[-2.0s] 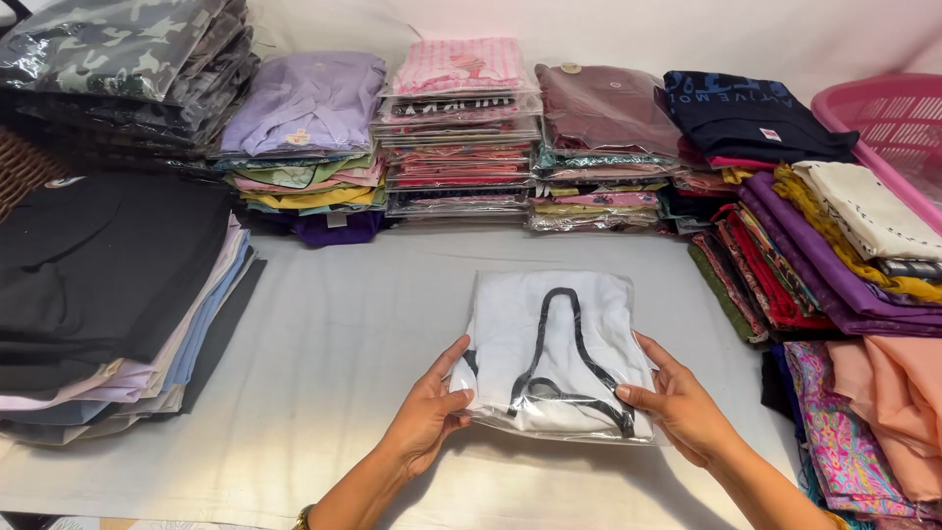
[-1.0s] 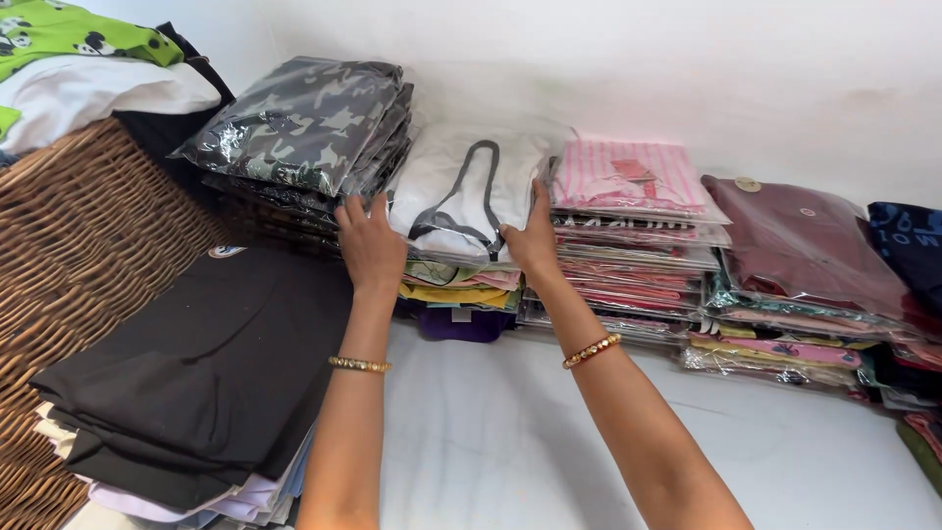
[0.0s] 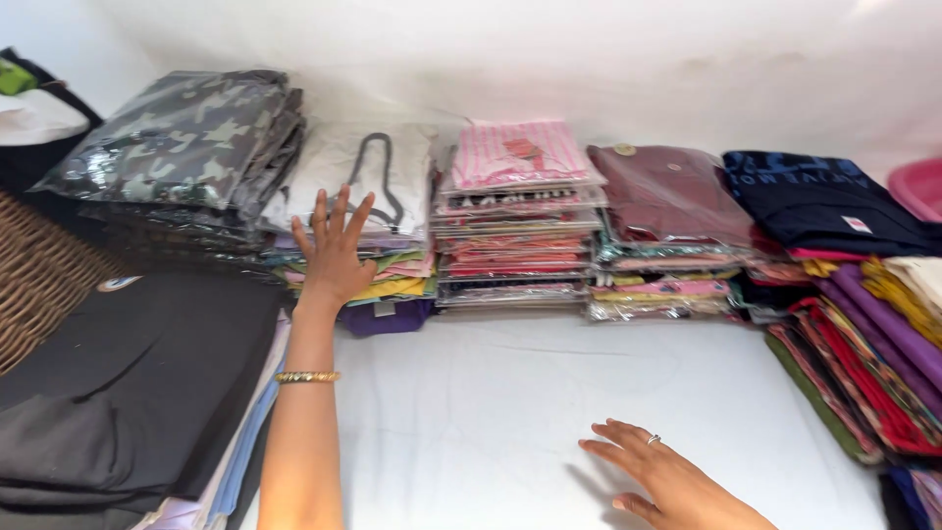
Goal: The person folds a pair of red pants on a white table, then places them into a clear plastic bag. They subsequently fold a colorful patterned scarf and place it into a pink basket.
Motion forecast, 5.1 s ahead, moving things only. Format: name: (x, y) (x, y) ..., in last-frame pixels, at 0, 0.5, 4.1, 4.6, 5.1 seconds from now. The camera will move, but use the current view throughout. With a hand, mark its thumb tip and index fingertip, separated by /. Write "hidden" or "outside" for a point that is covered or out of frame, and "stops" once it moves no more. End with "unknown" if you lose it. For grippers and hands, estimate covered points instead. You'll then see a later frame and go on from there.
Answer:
left hand: (370, 268)/(373, 196) (562, 426)/(566, 371) (633, 431)/(630, 384) stops
right hand: (615, 510)/(582, 440) outside unknown

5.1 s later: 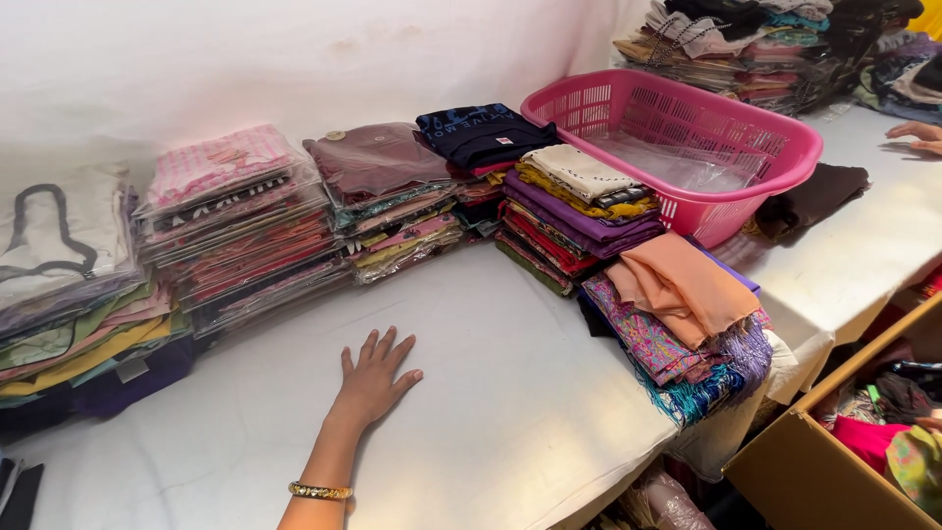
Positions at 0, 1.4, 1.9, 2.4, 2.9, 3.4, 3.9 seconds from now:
red pants: (871, 442) hidden hidden (429, 251) (454, 325) (406, 275) (385, 293)
left hand: (422, 374)/(412, 339) (432, 366)/(421, 333) (429, 382)/(418, 333) (144, 415)/(167, 335) (394, 359)/(361, 269) (153, 341)/(143, 296) (81, 404)/(85, 363)

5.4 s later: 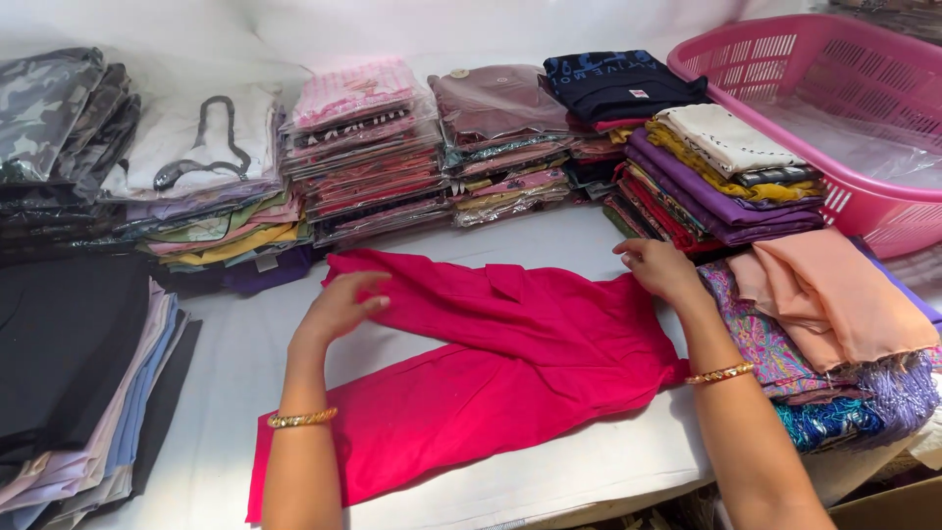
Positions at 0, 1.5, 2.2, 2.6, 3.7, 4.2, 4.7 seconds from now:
red pants: (493, 361) (474, 351) (460, 379) (474, 374) (522, 351) (510, 356) (543, 342)
left hand: (388, 309)/(389, 281) (277, 317)/(273, 293) (257, 458)/(254, 446) (350, 456)/(348, 418) (330, 443)/(334, 434) (282, 447)/(296, 433) (422, 500)/(387, 458)
right hand: (625, 265)/(617, 256) (657, 331)/(636, 298) (676, 399)/(667, 367) (676, 288)/(669, 273) unknown

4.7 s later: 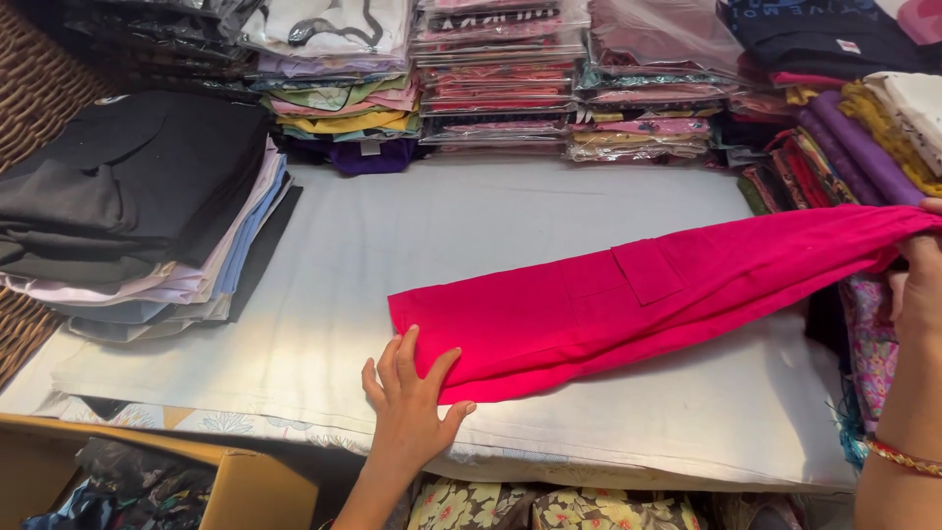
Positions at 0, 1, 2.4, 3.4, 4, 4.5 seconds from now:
red pants: (633, 297) (562, 311) (537, 282) (542, 278) stops
left hand: (475, 406)/(452, 358) (290, 263)/(294, 252) (316, 297)/(323, 273) (355, 314)/(352, 306) (324, 342)/(341, 318) (302, 307)/(302, 301)
right hand: (910, 228)/(924, 215) (904, 199)/(920, 170) (755, 305)/(746, 294) (746, 333)/(737, 300) (762, 315)/(744, 292) (756, 298)/(757, 287)

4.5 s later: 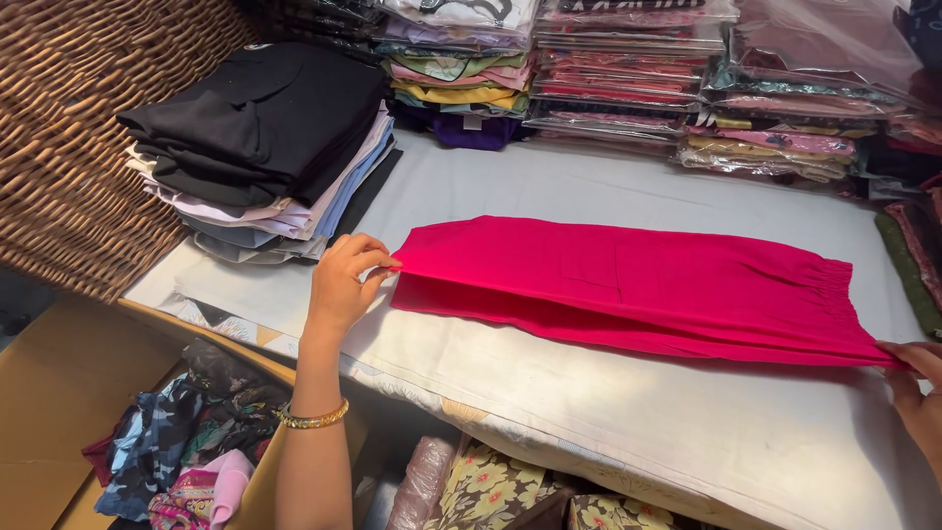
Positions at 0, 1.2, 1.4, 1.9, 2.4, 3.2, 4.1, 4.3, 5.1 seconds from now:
red pants: (633, 290) (696, 294) (696, 225) (637, 262) (696, 271) (693, 273) (698, 281) (705, 284) (772, 298)
left hand: (394, 270)/(395, 264) (424, 220)/(432, 212) (431, 185)/(435, 180) (435, 230)/(441, 219) (580, 229)/(582, 213) (640, 330)/(656, 271) (572, 235)/(558, 201) (564, 238)/(535, 215) (869, 299)/(833, 236)

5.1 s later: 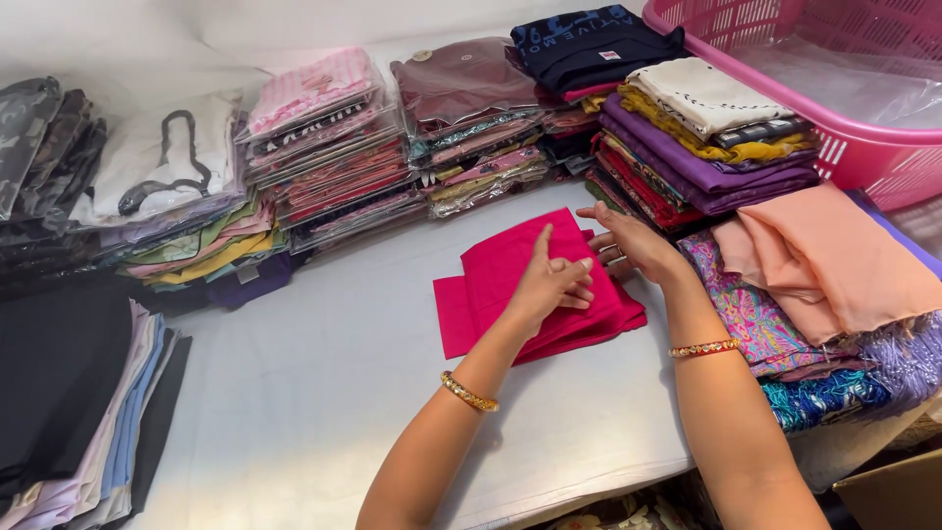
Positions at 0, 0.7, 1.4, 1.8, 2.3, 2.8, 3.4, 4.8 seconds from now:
red pants: (537, 290) (550, 289) (545, 281) (543, 287) (544, 293) (548, 293) (511, 261) (517, 340)
left hand: (582, 261)/(544, 224) (450, 300)/(459, 289) (541, 362)/(533, 300) (534, 348)/(531, 306) (525, 317)/(532, 266) (497, 282)/(479, 242) (486, 245)/(488, 235) (470, 311)/(451, 280)
right hand: (593, 215)/(578, 217) (586, 267)/(581, 223) (589, 255)/(586, 212) (516, 276)/(517, 233) (551, 267)/(560, 227) (572, 253)/(587, 206) (587, 238)/(602, 194) (572, 267)/(564, 252)

